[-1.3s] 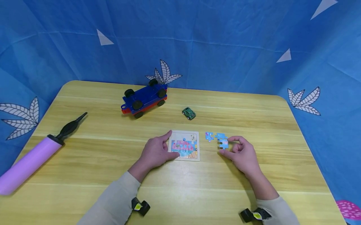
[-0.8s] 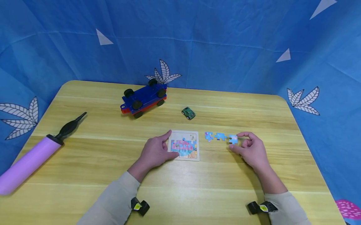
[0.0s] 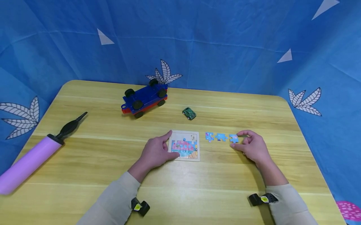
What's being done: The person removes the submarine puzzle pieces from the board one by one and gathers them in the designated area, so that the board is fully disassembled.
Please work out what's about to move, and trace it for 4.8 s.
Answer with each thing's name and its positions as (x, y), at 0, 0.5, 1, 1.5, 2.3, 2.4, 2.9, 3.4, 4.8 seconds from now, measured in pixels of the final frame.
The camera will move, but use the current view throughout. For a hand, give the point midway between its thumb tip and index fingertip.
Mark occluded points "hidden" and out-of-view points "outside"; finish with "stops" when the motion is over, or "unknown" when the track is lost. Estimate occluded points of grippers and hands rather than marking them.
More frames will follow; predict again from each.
right hand: (234, 139) (234, 138) (233, 139) (233, 139) (233, 139) (234, 139) (235, 137) (221, 140) (182, 144)

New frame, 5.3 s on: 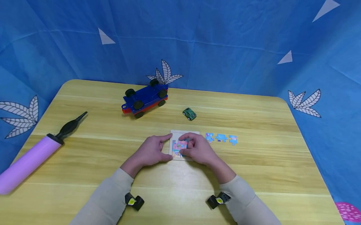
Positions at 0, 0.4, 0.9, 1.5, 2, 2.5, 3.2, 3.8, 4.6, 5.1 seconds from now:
pink and blue edge puzzle piece: (177, 145) (177, 145) (177, 145) (177, 144) (177, 145) (178, 145) (180, 147) (181, 147) (200, 149) (208, 150)
right hand: (181, 146) (181, 146) (181, 146) (181, 147) (181, 145) (181, 146) (180, 148) (184, 149) (202, 150) (210, 150)

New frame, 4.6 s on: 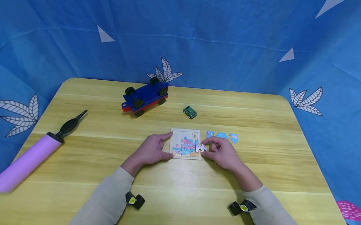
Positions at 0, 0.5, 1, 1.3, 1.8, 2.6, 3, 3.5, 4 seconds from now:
pink and blue edge puzzle piece: (200, 148) (209, 149) (212, 147) (211, 147) (212, 147) (211, 147) (215, 147) stops
right hand: (203, 149) (211, 148) (214, 148) (214, 147) (215, 147) (215, 146) (208, 147) (193, 145) (186, 145)

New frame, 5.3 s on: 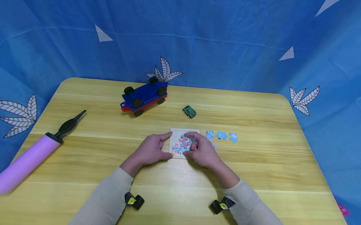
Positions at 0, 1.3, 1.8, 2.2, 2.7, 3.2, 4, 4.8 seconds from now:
pink puzzle piece: (184, 142) (182, 142) (182, 142) (184, 142) (185, 144) (185, 145) (191, 150) (210, 149)
right hand: (185, 144) (184, 145) (183, 145) (185, 146) (185, 147) (185, 147) (193, 152) (210, 151)

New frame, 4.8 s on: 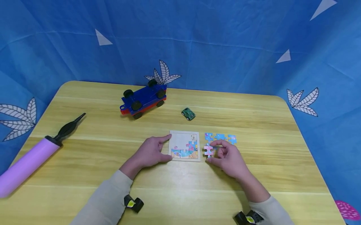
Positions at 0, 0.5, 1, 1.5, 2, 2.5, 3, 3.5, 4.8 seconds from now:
pink puzzle piece: (209, 151) (218, 148) (222, 148) stops
right hand: (209, 153) (218, 150) (222, 150) (222, 151) (222, 152) (222, 152) (214, 150) (198, 149) (191, 148)

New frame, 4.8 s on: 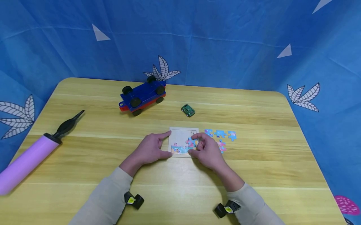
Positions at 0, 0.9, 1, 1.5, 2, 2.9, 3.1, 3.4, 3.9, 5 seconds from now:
blue, pink and yellow puzzle piece: (192, 143) (192, 144) (192, 144) (190, 144) (189, 145) (197, 152) (202, 154) (211, 155) (228, 151) (233, 147)
right hand: (191, 145) (190, 145) (190, 145) (192, 145) (192, 146) (200, 153) (205, 155) (214, 155) (231, 151) (235, 147)

